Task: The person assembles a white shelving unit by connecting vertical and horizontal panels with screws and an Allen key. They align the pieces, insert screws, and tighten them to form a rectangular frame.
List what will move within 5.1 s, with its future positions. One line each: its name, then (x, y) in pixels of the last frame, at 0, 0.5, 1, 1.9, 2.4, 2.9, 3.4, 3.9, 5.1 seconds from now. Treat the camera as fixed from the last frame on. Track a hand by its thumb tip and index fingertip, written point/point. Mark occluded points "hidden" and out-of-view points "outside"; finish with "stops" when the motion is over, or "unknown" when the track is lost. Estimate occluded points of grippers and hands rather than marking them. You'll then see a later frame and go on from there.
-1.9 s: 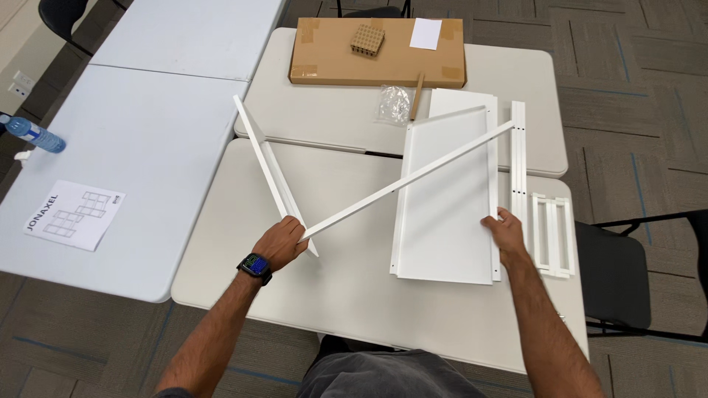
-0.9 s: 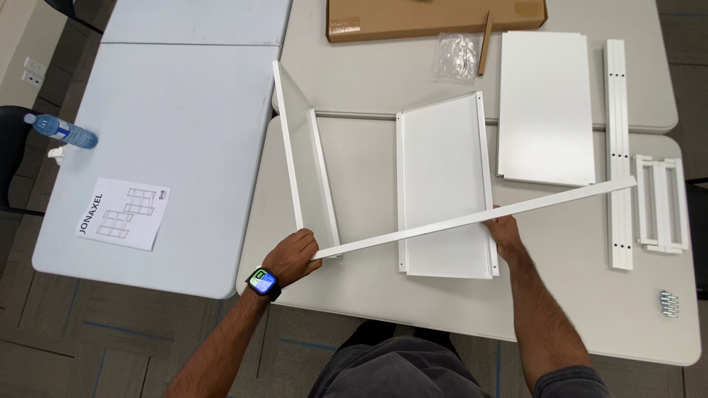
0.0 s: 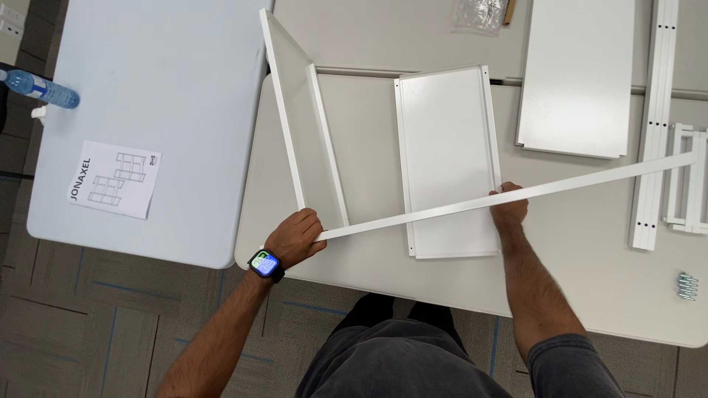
white shelf panel with attached long rail: (306, 133) (304, 130) (309, 134) (318, 128) (319, 129) (317, 131) (320, 129) (323, 124) (312, 112)
white shelf panel: (448, 164) (443, 168) (443, 168) (442, 148) (435, 117) (434, 121) (443, 120) (444, 120) (457, 96)
left hand: (330, 238)/(317, 234) (330, 238)/(318, 234) (330, 245)/(318, 238) (332, 248)/(326, 241) (335, 246)/(327, 238) (335, 243)/(326, 237) (337, 243)/(328, 235) (339, 239)/(332, 233) (340, 196)/(328, 191)
right hand: (492, 194)/(502, 189) (469, 247)/(476, 249) (397, 158)/(406, 160) (403, 158)/(416, 156) (429, 116)/(441, 114) (434, 114)/(443, 114) (446, 111)/(454, 113) (449, 111)/(457, 112) (461, 83)/(468, 86)

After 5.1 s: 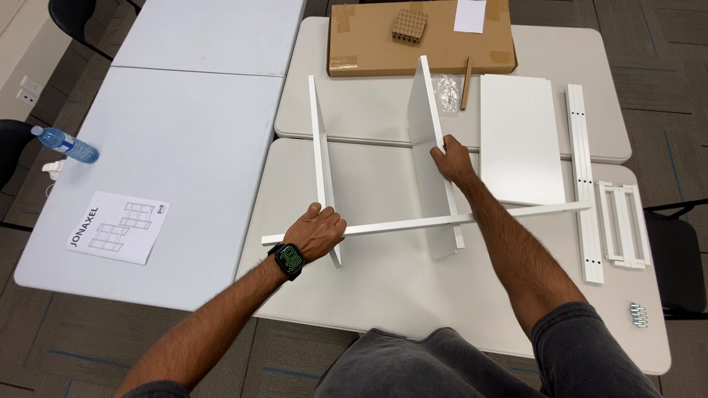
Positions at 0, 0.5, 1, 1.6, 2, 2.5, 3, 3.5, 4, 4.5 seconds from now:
white shelf panel with attached long rail: (322, 166) (330, 159) (335, 169) (333, 173) (335, 178) (337, 179) (332, 176) (333, 165) (341, 161) (342, 165)
white shelf panel: (434, 158) (438, 164) (443, 172) (443, 172) (446, 172) (447, 171) (445, 174) (445, 174) (445, 171) (443, 168)
left hand: (342, 235)/(332, 230) (345, 225)/(336, 220) (356, 250)/(348, 249) (362, 261)/(355, 257) (366, 265)/(359, 262) (365, 227)/(339, 205) (335, 210)/(324, 199) (337, 204)/(324, 183) (342, 200)/(330, 175) (416, 249)/(404, 238)
right hand: (436, 149)/(442, 152) (442, 154)/(446, 156) (444, 168)/(449, 167) (446, 197)/(455, 197) (455, 202)/(464, 206) (457, 202)/(464, 207) (456, 202)/(462, 207) (456, 201)/(462, 206) (455, 197)/(461, 203) (452, 195)/(459, 201)

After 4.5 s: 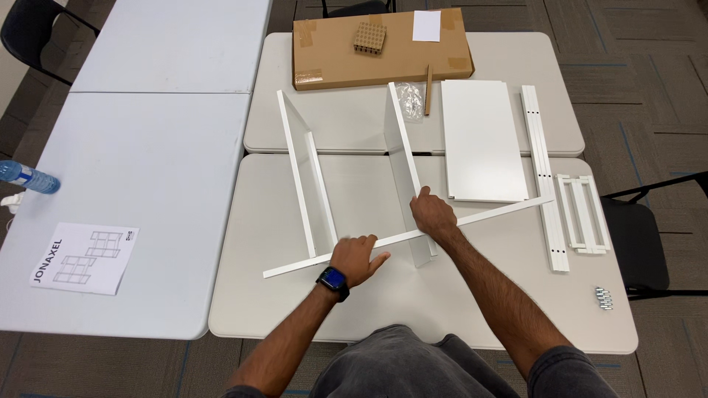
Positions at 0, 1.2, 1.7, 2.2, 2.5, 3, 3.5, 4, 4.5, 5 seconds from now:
white shelf panel with attached long rail: (308, 177) (323, 173) (318, 172) (324, 171) (324, 170) (326, 169) (327, 168) (326, 166) (331, 168) (333, 170)
white shelf panel: (406, 172) (404, 158) (406, 155) (407, 156) (407, 156) (408, 154) (410, 152) (411, 151) stops
metal Allen key: hidden hidden hidden hidden hidden hidden hidden (456, 241) (466, 263) hidden
left hand: (386, 253)/(375, 243) (395, 259)/(379, 258) (394, 251)/(378, 250) (400, 249)/(385, 249) (414, 244)/(409, 229) (429, 241)/(430, 221) (429, 241)/(431, 220) (430, 239)/(435, 216) stops
right hand: (417, 198)/(425, 203) (412, 179)/(419, 182) (413, 178)/(419, 182) (414, 179)/(421, 181) (413, 179)/(421, 181) (413, 180)/(422, 181) (419, 186)/(429, 188) (459, 243)/(451, 232) (467, 267)/(466, 256) (537, 298)/(532, 295)

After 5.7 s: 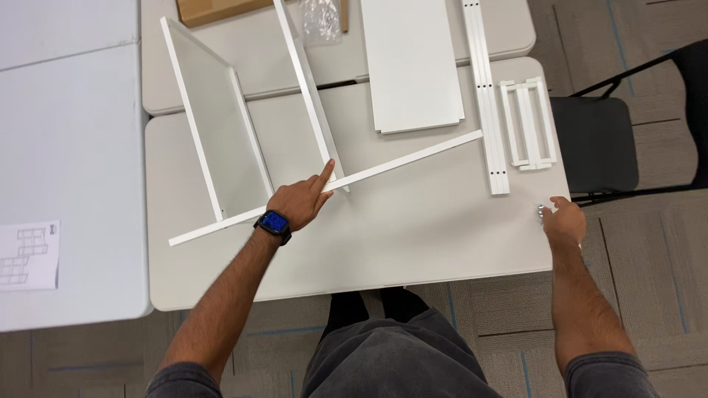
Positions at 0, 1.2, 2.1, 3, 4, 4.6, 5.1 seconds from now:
white shelf panel with attached long rail: (216, 127) (224, 122) (206, 132) (203, 135) stops
white shelf panel: (310, 97) (313, 96) (301, 89) (296, 95) stops
small silver screw: hidden hidden (361, 209) (345, 191) stops
right hand: (544, 208)/(553, 200) (518, 202)/(521, 203) (361, 208)/(363, 205) (341, 196)/(348, 191) (336, 189)/(347, 192) (339, 191)/(348, 193) (344, 190)/(343, 193)

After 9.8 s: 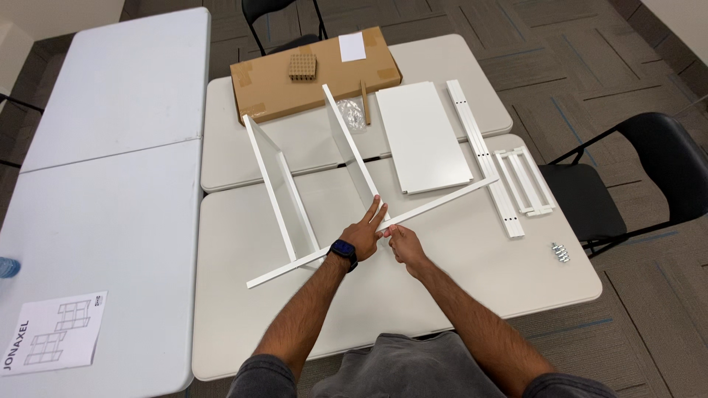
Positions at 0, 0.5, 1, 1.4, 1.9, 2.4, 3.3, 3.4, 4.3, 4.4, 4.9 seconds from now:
metal Allen key: hidden hidden hidden hidden hidden hidden hidden (412, 247) (399, 232) stops
right hand: (393, 224)/(385, 235) (391, 226)/(387, 235) (389, 228)/(388, 232) (394, 229)/(385, 233) (392, 225)/(387, 232) (391, 226)/(389, 231) (410, 249)/(404, 249) (409, 240)/(403, 240) (408, 228)/(407, 225) stops

